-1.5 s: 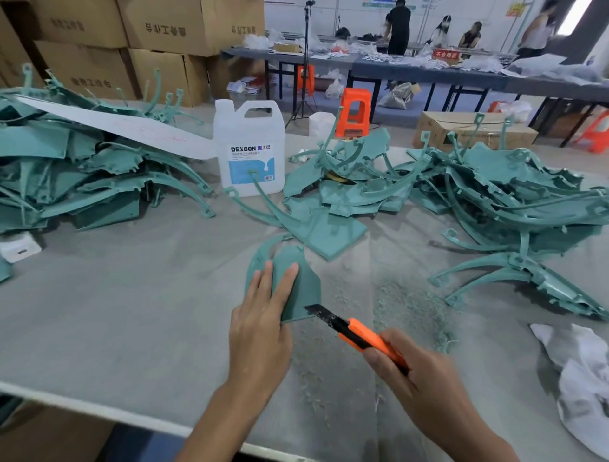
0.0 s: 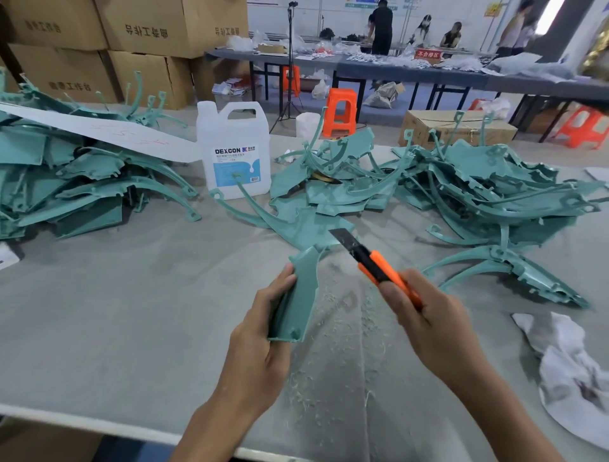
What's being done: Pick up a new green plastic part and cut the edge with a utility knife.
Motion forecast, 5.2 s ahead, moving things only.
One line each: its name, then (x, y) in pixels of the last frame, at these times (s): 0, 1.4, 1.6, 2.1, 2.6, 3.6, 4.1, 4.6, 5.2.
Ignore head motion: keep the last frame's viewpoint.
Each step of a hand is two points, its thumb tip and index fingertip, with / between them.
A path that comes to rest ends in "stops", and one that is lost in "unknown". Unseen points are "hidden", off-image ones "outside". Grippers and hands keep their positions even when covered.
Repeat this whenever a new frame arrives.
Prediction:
orange utility knife: (379, 270) (376, 279) (367, 291) (369, 291) (366, 313) (373, 307) (374, 305) (382, 319) (377, 329)
green plastic part: (298, 297) (335, 343) (341, 356) (360, 337) (362, 333) (363, 329) (365, 327) (364, 333) (356, 325)
left hand: (283, 324)/(290, 276) (282, 310)/(290, 306) (302, 339)/(308, 330) (377, 379)/(355, 345) (371, 351)/(368, 323) (371, 351)/(367, 321) (371, 352)/(364, 326) (377, 376)/(379, 354) (375, 378)/(375, 357)
right hand: (384, 289)/(389, 303) (377, 292)/(398, 290) (366, 303)/(379, 303) (371, 301)/(375, 294) (371, 328)/(366, 309) (381, 318)/(374, 301) (381, 315)/(374, 300) (388, 329)/(384, 315) (378, 345)/(378, 329)

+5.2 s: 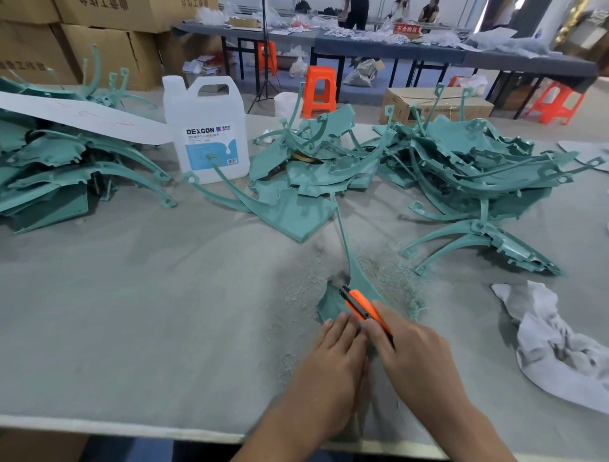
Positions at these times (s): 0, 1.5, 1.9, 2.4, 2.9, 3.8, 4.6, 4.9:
orange utility knife: (364, 308) (383, 299) (385, 290) (391, 298) (409, 274) (376, 308) (361, 249) (362, 289)
green plastic part: (343, 305) (363, 316) (366, 316) (368, 316) (367, 313) (305, 349) (310, 343) (309, 358)
left hand: (363, 355)/(362, 336) (369, 358)/(366, 339) (367, 357)/(364, 338) (368, 360)/(366, 338) (370, 368)/(368, 341) (306, 298)/(291, 295) (306, 301)/(290, 299) (304, 306)/(289, 304)
right hand: (365, 323)/(364, 307) (395, 315)/(387, 293) (397, 300)/(386, 285) (402, 310)/(390, 292) (420, 294)/(417, 271) (381, 320)/(373, 312) (367, 254)/(363, 245) (367, 289)/(374, 289)

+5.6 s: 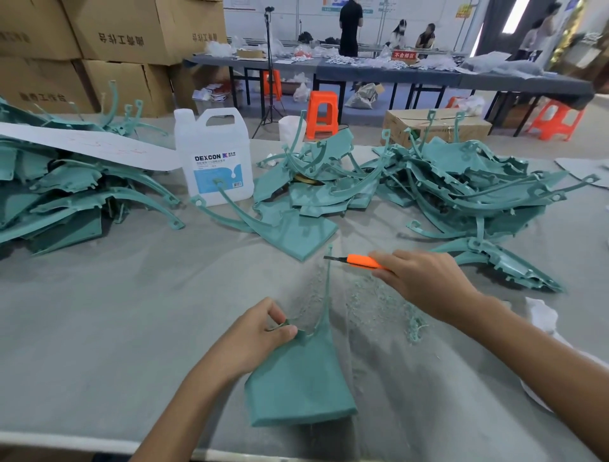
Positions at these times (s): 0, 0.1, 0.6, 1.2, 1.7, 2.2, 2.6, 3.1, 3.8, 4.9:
orange utility knife: (366, 262) (365, 272) (381, 258) (397, 296) (372, 314) (363, 317) (363, 317) (385, 308) (385, 306) (334, 324)
green plastic part: (300, 376) (286, 374) (299, 353) (221, 350) (150, 322) (131, 319) (131, 309) (221, 305) (234, 298) (280, 312)
left hand: (296, 327)/(283, 327) (281, 324)/(275, 324) (318, 363)/(286, 302) (337, 268)/(333, 287) (314, 285)/(299, 283) (304, 290)/(284, 288) (304, 296)/(285, 291) (333, 267)/(332, 275) (231, 334)/(217, 287) (287, 316)/(279, 340)
right hand: (376, 271)/(373, 261) (378, 282)/(369, 268) (389, 264)/(387, 251) (386, 317)/(389, 301) (370, 332)/(378, 302) (361, 336)/(364, 309) (364, 337)/(366, 307) (382, 326)/(388, 302) (386, 324)/(393, 302) (348, 349)/(341, 316)

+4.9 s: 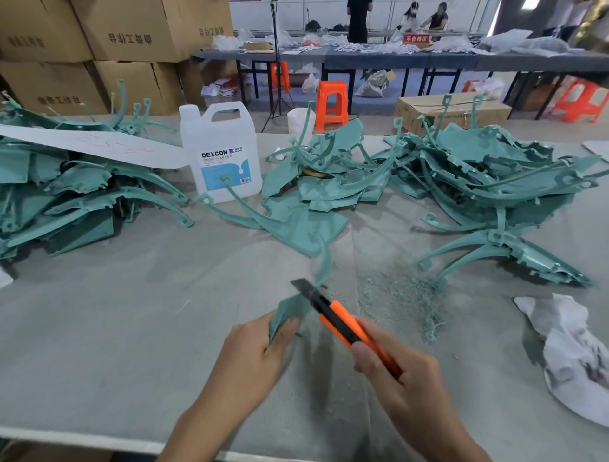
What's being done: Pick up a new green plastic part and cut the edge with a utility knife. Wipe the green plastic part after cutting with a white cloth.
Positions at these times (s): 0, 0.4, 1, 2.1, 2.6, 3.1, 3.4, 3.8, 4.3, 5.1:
orange utility knife: (344, 326) (349, 281) (354, 249) (416, 311) stops
green plastic part: (289, 312) (267, 343) (247, 327) (251, 322) (302, 345) (311, 356) (302, 350) (314, 337) (329, 293) (310, 334)
white cloth: (571, 351) (571, 351) (571, 351) (571, 351) (469, 256) (266, 280) (298, 266) (327, 249) (381, 261) (328, 268)
left hand: (296, 316)/(289, 341) (260, 341)/(273, 344) (236, 327)/(252, 324) (239, 319)/(258, 307) (285, 414)/(308, 344) (307, 383)/(320, 338) (307, 376)/(329, 331) (312, 386)/(341, 332) (280, 319)/(258, 282) (322, 327)/(329, 288)
right hand: (360, 352)/(352, 317) (359, 288)/(348, 282) (358, 256)/(358, 267) (498, 298)/(515, 289) (491, 240)/(483, 269) (280, 270)/(299, 292) (301, 292)/(309, 271) (343, 242)/(340, 243) (365, 269)/(362, 266) (352, 261)/(339, 254)

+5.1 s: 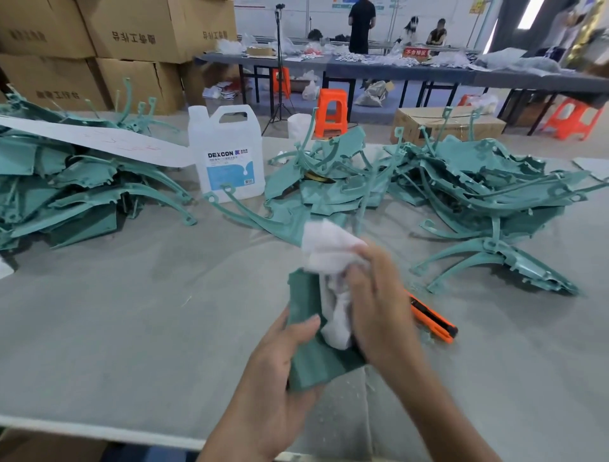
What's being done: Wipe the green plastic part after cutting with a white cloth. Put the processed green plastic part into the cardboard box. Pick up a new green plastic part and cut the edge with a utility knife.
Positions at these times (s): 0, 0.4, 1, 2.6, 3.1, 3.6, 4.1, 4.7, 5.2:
green plastic part: (316, 329) (307, 330) (335, 362) hidden outside hidden hidden hidden hidden
white cloth: (333, 267) (318, 265) (363, 255) hidden hidden hidden (520, 309) (510, 312) (520, 301)
green plastic part: (526, 265) (526, 265) (526, 265) (526, 265) (526, 265) (526, 265) (527, 251) (452, 210) (288, 302)
left hand: (329, 322)/(334, 286) (338, 329)/(335, 289) (335, 415)/(335, 315) unknown
right hand: (357, 261)/(344, 253) (335, 279)/(331, 263) (340, 251)/(366, 255) unknown

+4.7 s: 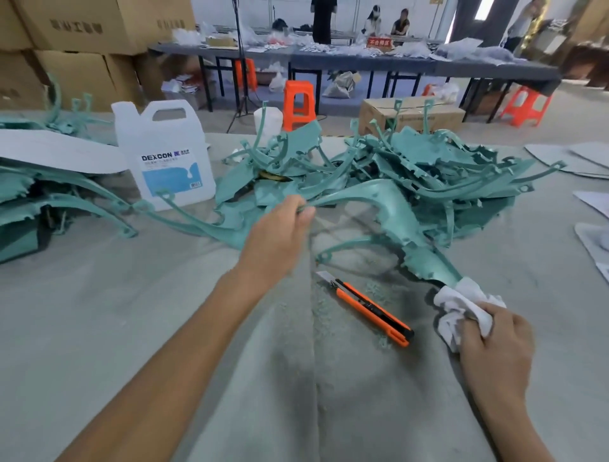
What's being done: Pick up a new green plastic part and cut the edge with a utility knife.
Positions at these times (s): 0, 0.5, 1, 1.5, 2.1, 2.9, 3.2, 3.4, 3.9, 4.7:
orange utility knife: (369, 310) (369, 310) (354, 303) (368, 286) (336, 334) (341, 327) (350, 306) (350, 314) (337, 325) (378, 300)
white cloth: (463, 311) (470, 302) (474, 322) stops
green plastic part: (395, 211) (234, 319) (244, 318) (245, 322) (251, 294) (264, 298) (283, 300) (278, 287) (272, 278) (265, 289)
left hand: (308, 206)/(307, 219) (139, 288)/(126, 277) (215, 344)/(236, 312) (219, 361)/(239, 317) (227, 324)/(234, 285) (241, 311)/(254, 281) (263, 308)/(272, 277) (259, 302)/(264, 275) (251, 291)/(261, 267) (226, 280)/(236, 270)
right hand: (466, 323)/(475, 312) (431, 314)/(441, 299) (371, 315)/(378, 304) (375, 308)/(385, 291) (336, 343)/(346, 341) (340, 338)/(347, 334) (349, 318)/(365, 324) (351, 329)/(362, 331) (345, 334)/(351, 334) (369, 319)/(378, 316)

